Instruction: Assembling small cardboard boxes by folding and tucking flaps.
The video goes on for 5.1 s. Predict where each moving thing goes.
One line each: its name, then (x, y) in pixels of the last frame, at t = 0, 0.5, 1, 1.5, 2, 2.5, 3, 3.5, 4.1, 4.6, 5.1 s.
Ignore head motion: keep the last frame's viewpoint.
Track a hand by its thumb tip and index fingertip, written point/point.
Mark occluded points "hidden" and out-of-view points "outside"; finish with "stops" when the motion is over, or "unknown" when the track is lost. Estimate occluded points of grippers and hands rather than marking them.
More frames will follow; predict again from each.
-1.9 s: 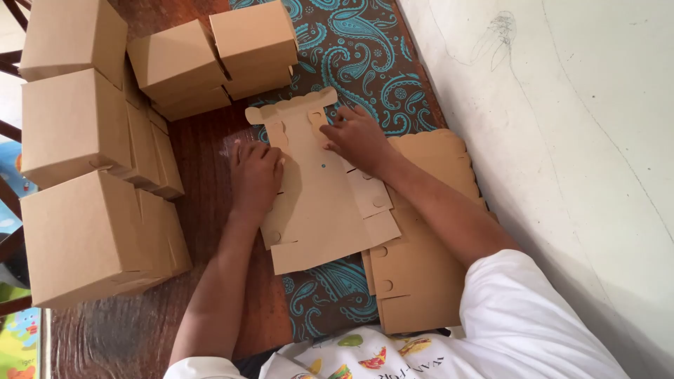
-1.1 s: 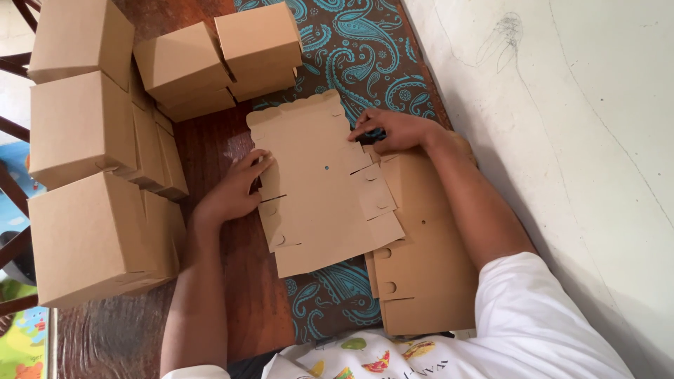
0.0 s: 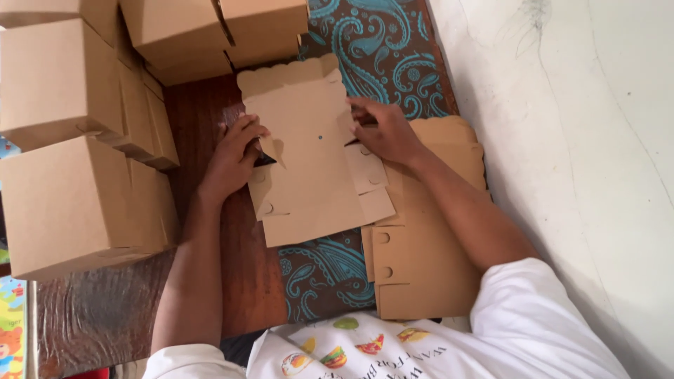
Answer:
left hand: (261, 144)/(267, 136) (283, 151)/(274, 135) (287, 162)/(277, 146) (279, 156)/(279, 147) (277, 155)/(279, 134) (254, 165)/(265, 156) (246, 190)/(267, 160) (289, 177)/(274, 149) (294, 208)/(273, 148) (293, 215)/(273, 149) (292, 213)/(274, 151)
right hand: (352, 124)/(346, 100) (340, 142)/(332, 131) (340, 145)/(336, 141) (341, 142)/(335, 124) (343, 130)/(337, 117) (364, 137)/(358, 137) (376, 155)/(356, 135) (341, 160)/(355, 139) (342, 190)/(347, 145) (351, 198)/(346, 147) (345, 185)/(348, 145)

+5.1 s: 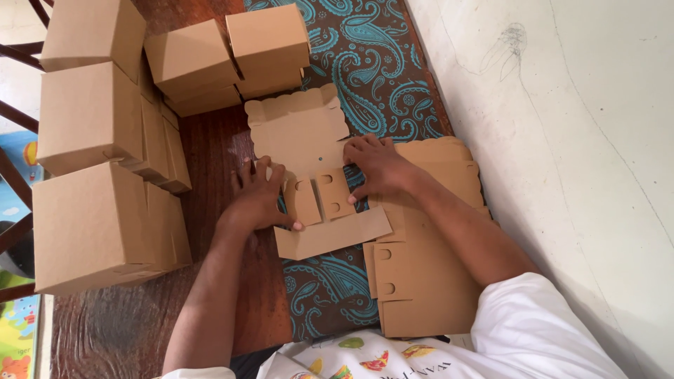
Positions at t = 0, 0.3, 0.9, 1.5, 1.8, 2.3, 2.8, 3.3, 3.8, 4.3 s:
left hand: (298, 232)/(281, 174) (289, 207)/(281, 173) (297, 193)/(292, 176) (257, 215)/(275, 212) (270, 250)/(282, 227) (306, 248)/(303, 228) (305, 243)/(298, 221) (307, 253)/(303, 220) (306, 253)/(296, 233) (284, 267)/(291, 249)
right hand: (348, 204)/(350, 167) (349, 190)/(351, 167) (354, 177)/(336, 163) (368, 188)/(374, 182) (383, 225)/(364, 207) (378, 212)/(371, 200) (381, 234)/(362, 217) (346, 246)/(331, 229) (351, 244)/(359, 243) (369, 226)/(386, 227)

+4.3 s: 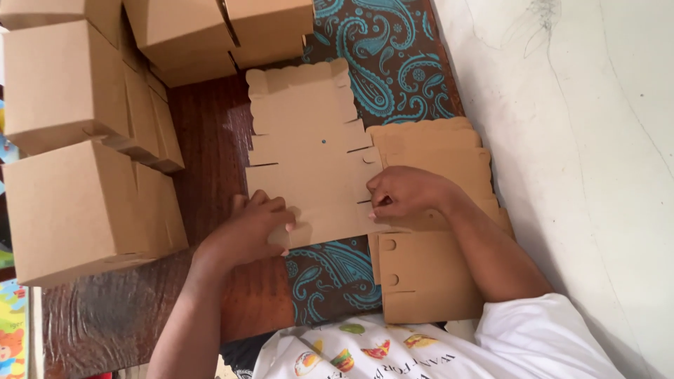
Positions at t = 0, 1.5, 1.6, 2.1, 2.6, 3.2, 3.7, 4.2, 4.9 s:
left hand: (284, 252)/(290, 234) (332, 128)/(324, 108) (329, 129)/(322, 102) (334, 125)/(333, 83) (336, 125)/(333, 86) (339, 126)/(335, 83) (337, 128)/(336, 84) (338, 127)/(339, 86) (339, 126)/(333, 89)
right hand: (373, 212)/(390, 213) (331, 90)/(325, 73) (330, 90)/(325, 76) (337, 91)/(344, 98) (349, 72)/(345, 67) (338, 82)/(333, 76) (340, 83)/(339, 71) (341, 79)/(337, 77) (334, 76)/(332, 77)

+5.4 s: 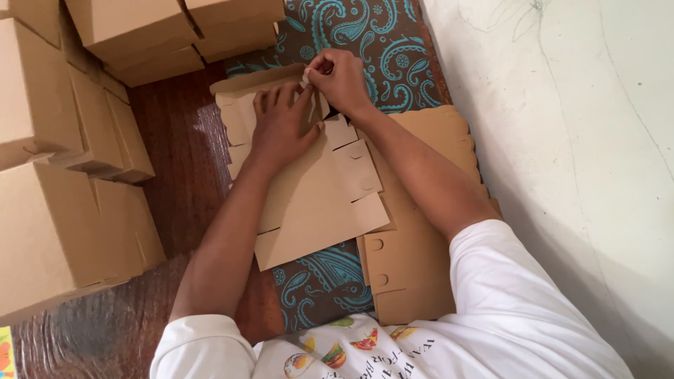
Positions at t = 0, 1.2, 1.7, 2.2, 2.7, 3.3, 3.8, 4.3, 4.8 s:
left hand: (321, 124)/(313, 86) (244, 107)/(233, 103) (218, 103)/(228, 97) (227, 95)/(222, 93) (234, 94)/(231, 91) (235, 93)/(230, 91) (228, 92)/(223, 89) (234, 93)/(231, 93) (231, 95)/(233, 96)
right hand: (306, 70)/(308, 76) (288, 83)/(286, 75) (257, 117)/(238, 87) (258, 122)/(240, 90) (253, 123)/(238, 92) (255, 130)/(234, 97) (253, 125)/(242, 86) (254, 130)/(240, 92) (251, 134)/(235, 101)

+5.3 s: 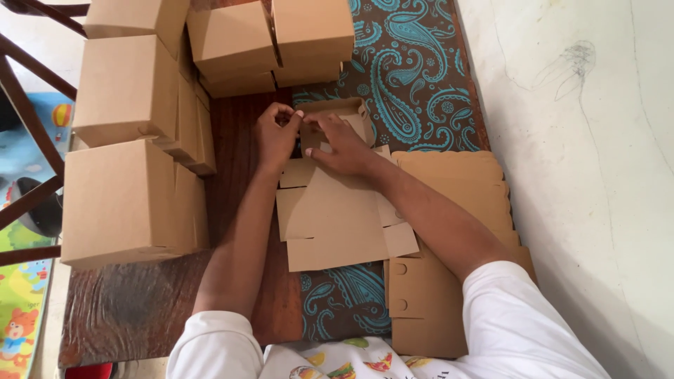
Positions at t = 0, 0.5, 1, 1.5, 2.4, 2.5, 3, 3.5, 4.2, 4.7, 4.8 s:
brown die-cut cardboard box blank: (338, 186) (339, 184) (337, 183) (336, 181) (334, 162) stops
left hand: (299, 115)/(295, 116) (293, 113)/(292, 115) (294, 115)/(291, 127) (292, 111)/(289, 122) (376, 202)/(367, 155) (379, 200)/(366, 152) (378, 201)/(370, 156) (380, 199)/(366, 151) (362, 174)/(367, 144) (367, 183)/(375, 151) (367, 182)/(375, 152)
right hand: (305, 153)/(303, 119) (306, 153)/(302, 125) (305, 146)/(300, 133) (308, 146)/(301, 138) (378, 149)/(376, 132) (381, 144)/(374, 130) (386, 142)/(382, 125) (375, 135)/(374, 132) (372, 158)/(378, 157) (371, 164)/(376, 138) (368, 165)/(375, 136)

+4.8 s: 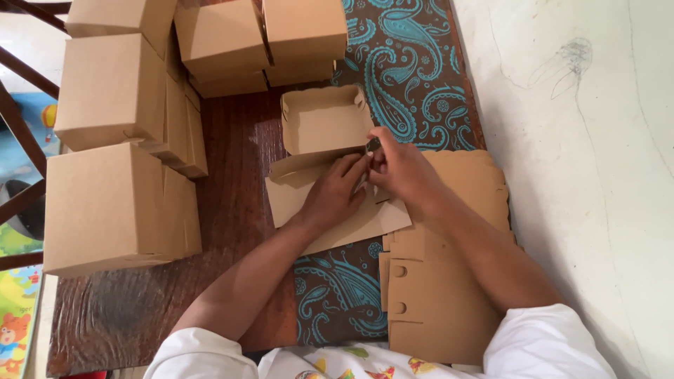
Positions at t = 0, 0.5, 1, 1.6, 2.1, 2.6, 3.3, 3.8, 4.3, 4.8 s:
brown die-cut cardboard box blank: (331, 165) (330, 165) (330, 165) (332, 165) (333, 165) (334, 165) (335, 164) (334, 165) (346, 160) (339, 160)
left hand: (362, 186)/(370, 156) (361, 185)/(372, 153) (363, 187)/(373, 155) (367, 192)/(377, 157) (367, 194)/(379, 158) (368, 190)/(375, 168) (370, 192)/(375, 171) (367, 186)/(369, 164) (326, 152)/(321, 157) (298, 167)/(288, 161)
right hand: (363, 169)/(370, 139) (380, 163)/(378, 151) (380, 157)/(377, 142) (376, 161)/(375, 144) (376, 159)/(377, 145) (383, 158)/(379, 141) (379, 159)/(377, 146) (366, 159)/(372, 151) (386, 152)/(386, 144) (347, 159)/(346, 135)

